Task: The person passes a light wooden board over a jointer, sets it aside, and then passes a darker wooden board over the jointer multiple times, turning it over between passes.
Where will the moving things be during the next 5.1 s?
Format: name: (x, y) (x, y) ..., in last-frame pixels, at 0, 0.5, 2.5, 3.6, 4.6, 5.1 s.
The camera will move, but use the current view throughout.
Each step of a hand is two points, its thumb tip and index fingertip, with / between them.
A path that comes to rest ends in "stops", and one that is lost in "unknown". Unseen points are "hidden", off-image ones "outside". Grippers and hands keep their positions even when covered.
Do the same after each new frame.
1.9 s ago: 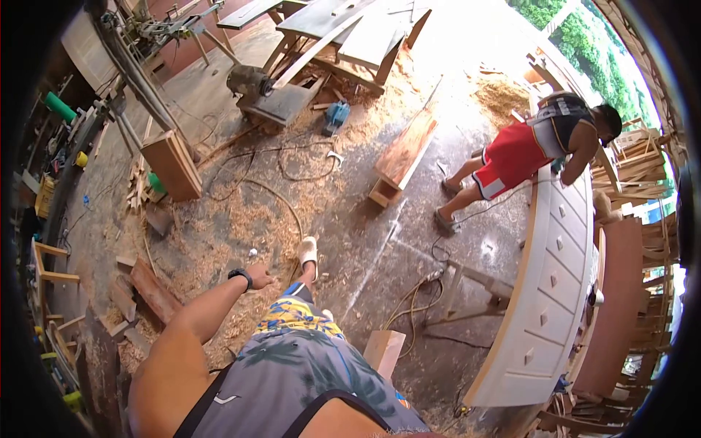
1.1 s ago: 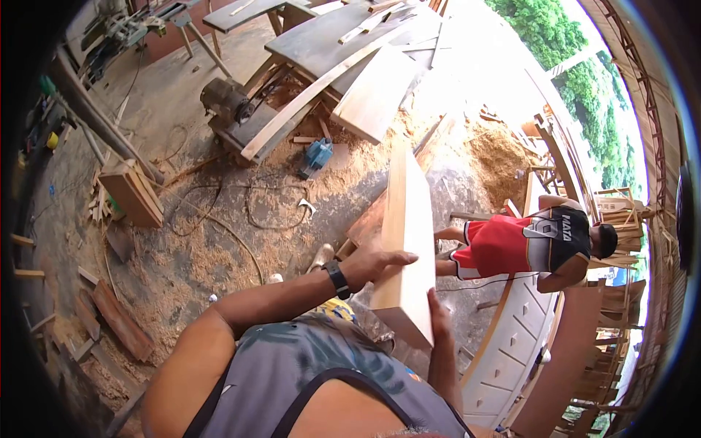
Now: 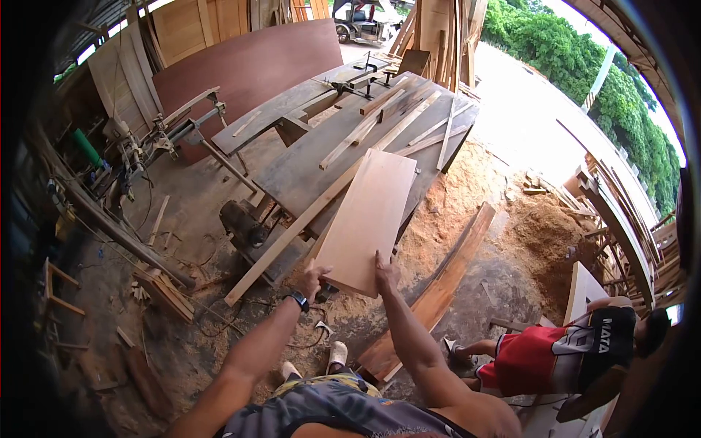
darker reddish-brown wooden board: (147, 382) (147, 382) (147, 382) (147, 382) (138, 380) (126, 396)
left hand: (329, 269)/(318, 260) (315, 363)/(312, 361) (122, 401)/(128, 404) (90, 375)/(90, 375) stops
right hand: (373, 252)/(386, 254) (391, 358)/(389, 363) (116, 345)/(118, 343) (132, 346)/(135, 341) (129, 363)/(134, 358) (118, 391)/(119, 386)

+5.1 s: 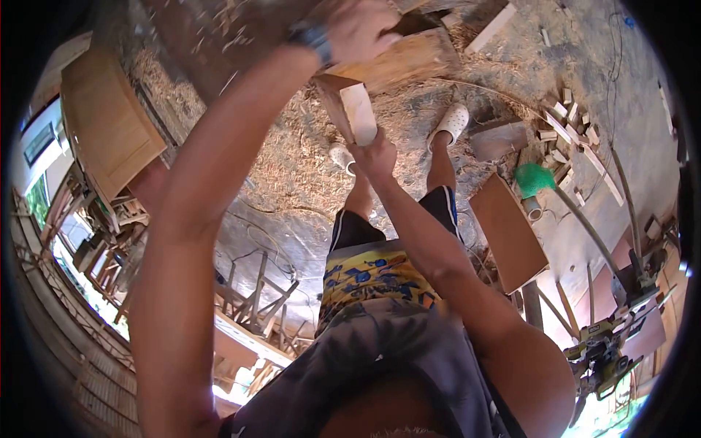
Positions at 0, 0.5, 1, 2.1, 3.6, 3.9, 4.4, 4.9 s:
darker reddish-brown wooden board: (346, 111) (279, 155) (228, 198) (209, 137) hidden hidden hidden hidden
left hand: (396, 35)/(388, 21) (271, 230)/(265, 220) (257, 253)/(272, 247) (144, 141)/(160, 133) (135, 44)/(144, 34) (114, 30)/(119, 23) unknown
right hand: (352, 146)/(372, 132) (294, 187)/(303, 154) (229, 215)/(227, 194) (369, 252)/(366, 228) (129, 51)/(132, 34) (127, 20)/outside outside unknown

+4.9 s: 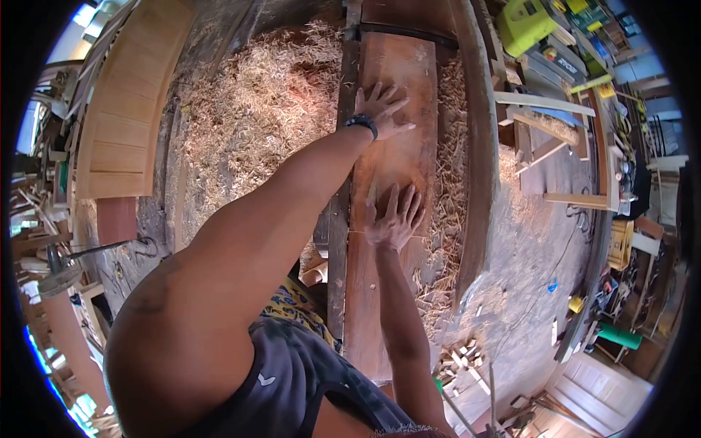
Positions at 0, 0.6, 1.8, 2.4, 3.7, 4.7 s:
darker reddish-brown wooden board: (394, 134) (395, 104) (398, 102) (395, 99) (395, 79) (403, 58)
left hand: (412, 128)/(405, 97) (411, 102)/(405, 76) (410, 88)/(405, 62) (409, 79)/(407, 58) (406, 57)/(403, 38) unknown
right hand: (371, 203)/(398, 184) (368, 176)/(400, 158) (378, 155)/(406, 140) (380, 147)/(405, 134) (377, 116)/(402, 106) (379, 91)/(406, 80)

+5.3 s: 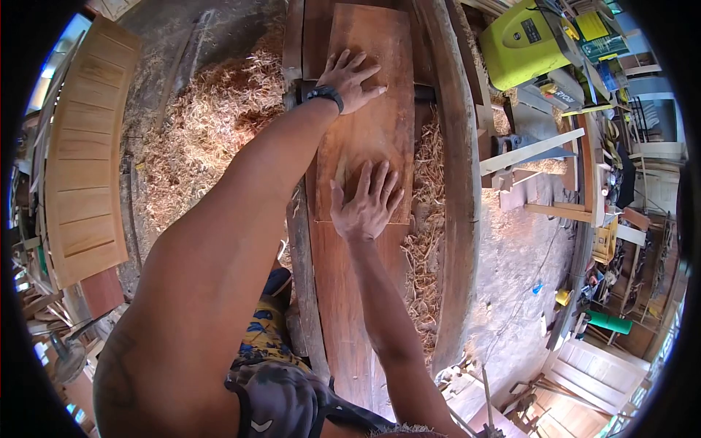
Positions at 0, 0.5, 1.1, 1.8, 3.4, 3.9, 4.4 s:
darker reddish-brown wooden board: (367, 115) (374, 99) (373, 102) (361, 84) hidden hidden hidden
left hand: (380, 90)/(376, 64) (390, 80)/(388, 59) (387, 49)/(389, 39) (383, 33)/(387, 25) unknown
right hand: (337, 183)/(373, 161) (341, 169)/(377, 151) (343, 167)/(377, 147) (338, 139)/(375, 123) unknown

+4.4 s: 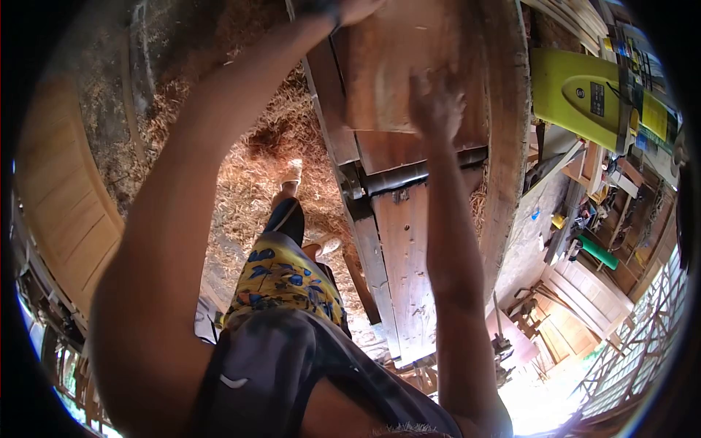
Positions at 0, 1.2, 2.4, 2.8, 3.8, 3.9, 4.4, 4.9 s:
darker reddish-brown wooden board: hidden (380, 229) (423, 304) (424, 311) (427, 307) stops

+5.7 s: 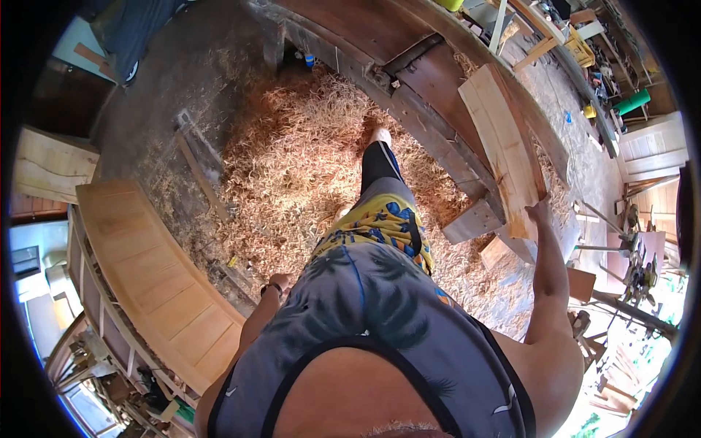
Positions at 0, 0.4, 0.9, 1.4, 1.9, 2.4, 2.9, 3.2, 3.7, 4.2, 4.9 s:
darker reddish-brown wooden board: (506, 148) (505, 148) (505, 147) (508, 154) (511, 156) (486, 150) (461, 151) (461, 132) (471, 129) (517, 197) (550, 239)
left hand: (290, 272)/(291, 274) (290, 216)/(290, 223) (308, 242)/(310, 236) (315, 223)/(314, 217) (482, 215)/(475, 216) (450, 204)/(461, 211) (403, 188)/(413, 192) (378, 191)/(387, 192) (381, 164)/(394, 166) (439, 179)/(447, 185) (525, 221)/(512, 200)
right hand: (525, 208)/(551, 192) (526, 205)/(552, 191) (528, 207)/(552, 192) (528, 228)/(547, 207) (527, 231)/(538, 211) (495, 220)/(500, 203) (541, 112)/(525, 107) (525, 81)/(509, 80) (539, 90)/(524, 91) (586, 198)/(577, 193) (592, 270)/(587, 263)

